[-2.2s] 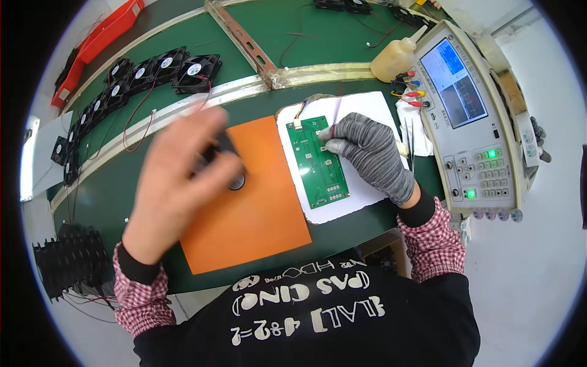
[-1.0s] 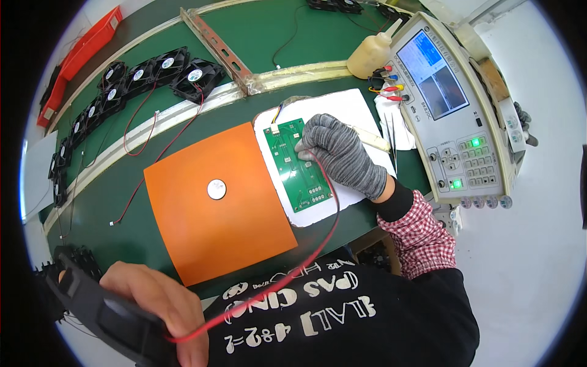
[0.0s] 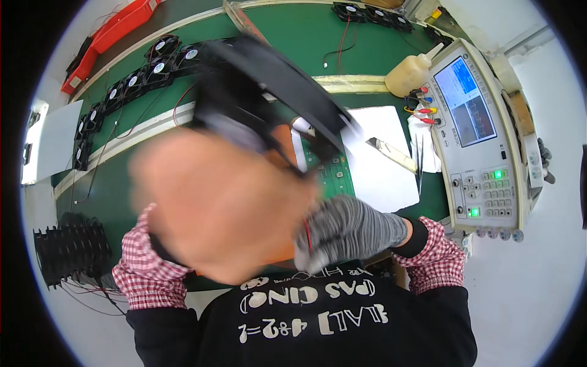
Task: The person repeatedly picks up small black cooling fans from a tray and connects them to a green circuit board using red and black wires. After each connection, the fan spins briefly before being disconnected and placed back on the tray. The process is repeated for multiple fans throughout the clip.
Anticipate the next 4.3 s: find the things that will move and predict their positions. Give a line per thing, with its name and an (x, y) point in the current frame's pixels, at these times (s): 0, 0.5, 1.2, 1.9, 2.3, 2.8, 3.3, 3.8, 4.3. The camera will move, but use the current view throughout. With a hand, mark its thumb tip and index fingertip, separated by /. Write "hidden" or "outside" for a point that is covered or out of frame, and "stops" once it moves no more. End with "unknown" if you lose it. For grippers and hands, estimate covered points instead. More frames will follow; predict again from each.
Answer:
small black cooling fan: (266, 106) (250, 180) (249, 181) (221, 195) (386, 23) stops
small black cooling fan: (192, 57) (192, 57) (192, 57) (192, 57) (240, 67) (205, 123) (251, 176) (257, 177) (257, 178)
left hand: (245, 135)/(233, 146) (243, 172)/(243, 157) (260, 203)/(262, 150) (197, 238)/(182, 206) (243, 86)/(255, 37) (190, 120)/(138, 53) (243, 171)/(240, 141) (265, 215)/(265, 145) (264, 214)/(266, 146)
right hand: (315, 268)/(300, 251) (337, 155)/(331, 139) (341, 159)/(327, 139) (334, 161)/(334, 155) (339, 152)/(342, 142) (326, 271)/(316, 262) (337, 157)/(330, 142) (335, 157)/(329, 138) (335, 161)/(336, 153)

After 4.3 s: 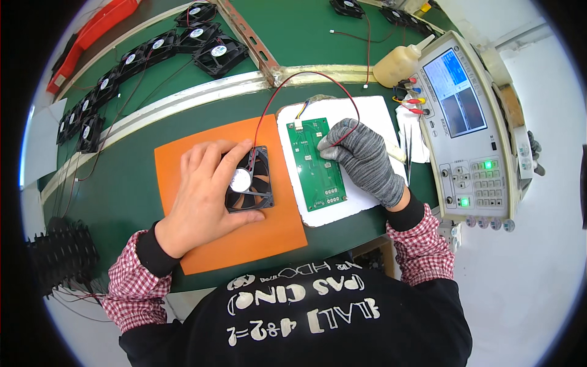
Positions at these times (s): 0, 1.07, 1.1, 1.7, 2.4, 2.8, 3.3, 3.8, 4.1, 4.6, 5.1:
small black cooling fan: (242, 180) (208, 334) (218, 332) (382, 9) stops
small black cooling fan: (220, 55) (220, 55) (220, 55) (267, 93) (238, 176) (243, 176) (242, 176) (242, 177) (237, 283) (270, 199) outside
small black cooling fan: (197, 37) (197, 37) (197, 37) (197, 37) (197, 37) (197, 37) (197, 37) (197, 37) (197, 37) (197, 37) (247, 51)
left hand: (251, 216)/(250, 143) (212, 335)/(191, 265) (222, 319)/(177, 256) (241, 135)/(238, 132) (231, 211)/(227, 202) (254, 213)/(249, 138) (255, 210)/(248, 138) (256, 207)/(248, 139) (239, 273)/(222, 239) (274, 242)/(245, 133) (250, 79)/(249, 34)
right hand: (324, 155)/(324, 147) (317, 160)/(320, 152) (316, 160)/(318, 152) (330, 157)/(329, 119) (327, 150)/(324, 143) (324, 153)/(321, 145) (316, 161)/(324, 149) (321, 156)/(329, 148) (319, 159)/(327, 152) (318, 159)/(325, 153) (339, 142)/(352, 118)

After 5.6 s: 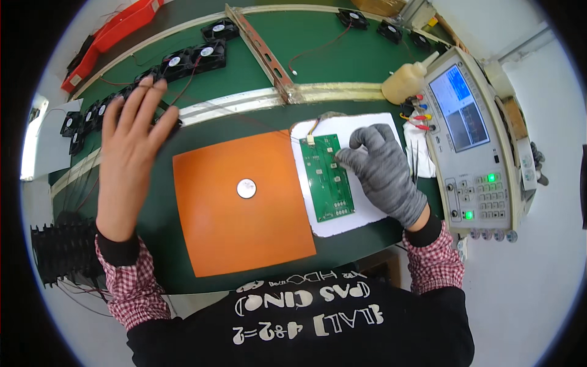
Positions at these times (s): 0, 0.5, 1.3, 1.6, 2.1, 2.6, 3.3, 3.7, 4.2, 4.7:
small black cooling fan: (151, 112) (256, 191) (209, 340) (228, 295) (319, 14) hidden hidden hidden hidden hidden
small black cooling fan: (208, 55) (208, 55) (208, 55) (208, 55) (238, 58) (81, 101) (249, 190) (257, 303) (213, 316) (324, 52)
small black cooling fan: (176, 64) (176, 64) (176, 64) (176, 64) (176, 64) (176, 64) (176, 64) (176, 64) (176, 64) (226, 51)
left hand: (160, 147)/(177, 125) (242, 207)/(240, 143) (163, 346)/(253, 315) (245, 271)/(214, 246) (240, 75)/(235, 70) (85, 101)/(85, 89) (262, 221)/(253, 152) (252, 300)/(246, 265) (207, 324)/(198, 266) (240, 64)/(239, 37)
right hand: (346, 169)/(337, 160) (331, 176)/(336, 163) (327, 176)/(334, 167) (327, 175)/(335, 166) (341, 162)/(351, 133) (338, 279)/(332, 272) (335, 175)/(321, 162) (332, 172)/(329, 163) (331, 175)/(330, 166) (333, 168)/(338, 155)

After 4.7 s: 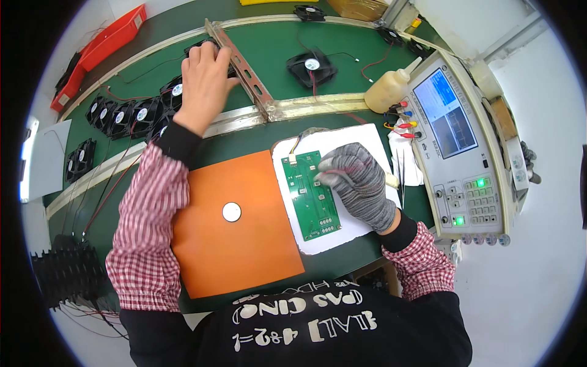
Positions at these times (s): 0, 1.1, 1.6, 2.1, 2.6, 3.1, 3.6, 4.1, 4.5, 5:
small black cooling fan: (216, 70) (189, 182) (244, 228) (231, 330) (302, 229) (315, 50) stops
small black cooling fan: (174, 92) (174, 92) (174, 92) (174, 92) (174, 92) (180, 161) (194, 219) (240, 246) (242, 243) (247, 254)
left hand: (229, 82)/(228, 56) (179, 226)/(178, 220) (245, 256)/(229, 193) (206, 342)/(219, 284) (257, 191)/(269, 132) (293, 230)/(325, 216) (175, 222)/(199, 203) (204, 228)/(228, 210) (257, 273)/(239, 202) (255, 272)/(246, 224)
right hand: (320, 183)/(324, 170) (340, 190)/(328, 183) (322, 185)/(320, 177) (318, 191)/(318, 182) (316, 193)/(320, 183) (323, 198)/(330, 160) (339, 174)/(326, 167) (321, 190)/(321, 181) (325, 194)/(320, 187) (329, 192)/(317, 189)

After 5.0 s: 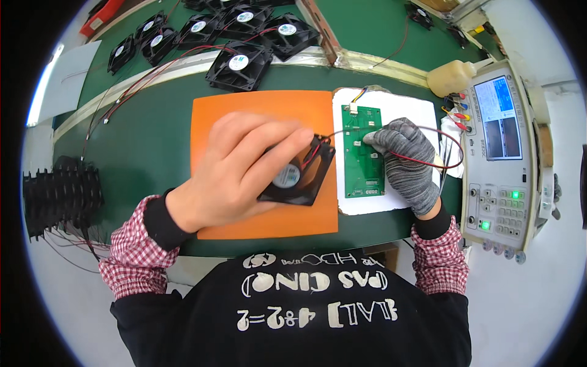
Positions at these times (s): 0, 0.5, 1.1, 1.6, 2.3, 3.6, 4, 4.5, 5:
small black cooling fan: (292, 171) (219, 298) (399, 27) hidden hidden hidden hidden hidden hidden
small black cooling fan: (289, 35) (289, 35) (293, 32) (285, 152) (281, 161) (428, 2) stops
small black cooling fan: (238, 66) (238, 66) (238, 66) (238, 66) (238, 66) (216, 57) (198, 75) (288, 165) (295, 194)
left hand: (284, 203)/(305, 133) (215, 282)/(260, 259) (301, 52)/(298, 36) (229, 191)/(231, 183) (285, 193)/(292, 119) (218, 84)/(209, 88) (184, 127)/(177, 126) (282, 202)/(287, 166) (296, 224)/(303, 158)
right hand: (379, 148)/(370, 139) (367, 147)/(371, 140) (382, 135)/(396, 115) (386, 160)/(375, 147) (360, 154)/(374, 143) (373, 149)/(389, 122) (378, 149)/(375, 125) (359, 151)/(366, 139) (359, 150)/(374, 142)

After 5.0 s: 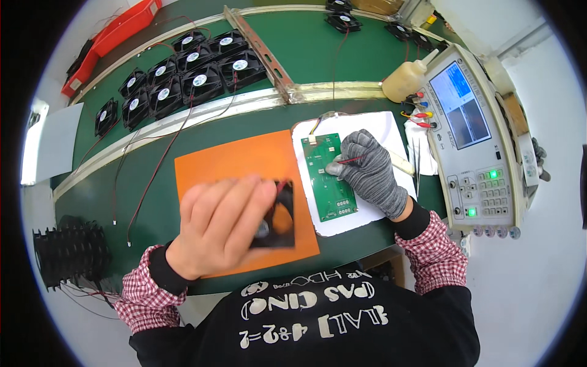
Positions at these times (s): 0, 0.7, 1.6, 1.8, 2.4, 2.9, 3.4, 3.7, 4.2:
small black cooling fan: (261, 218) (329, 209) (355, 20) (355, 20) (355, 20) (355, 20) (355, 20) hidden hidden
small black cooling fan: (241, 69) (241, 69) (122, 116) (259, 186) (261, 192) (231, 301) (353, 21) stops
small black cooling fan: (201, 83) (201, 83) (201, 83) (201, 83) (201, 83) (201, 83) (256, 72) (342, 118) (222, 163)
left hand: (277, 246)/(262, 189) (299, 193)/(321, 155) (122, 87)/(120, 88) (257, 175)/(249, 160) (277, 216)/(276, 159) (265, 303)/(219, 247) (268, 86)/(260, 46) (328, 148)/(328, 75) (204, 123)/(210, 126)
right hand: (328, 173)/(341, 162) (329, 172)/(341, 162) (352, 243)/(344, 238) (338, 159)/(335, 146) (338, 162)/(335, 151) (336, 164)/(334, 156) (350, 144)/(355, 127) (332, 183)/(323, 157) (342, 164)/(338, 154)

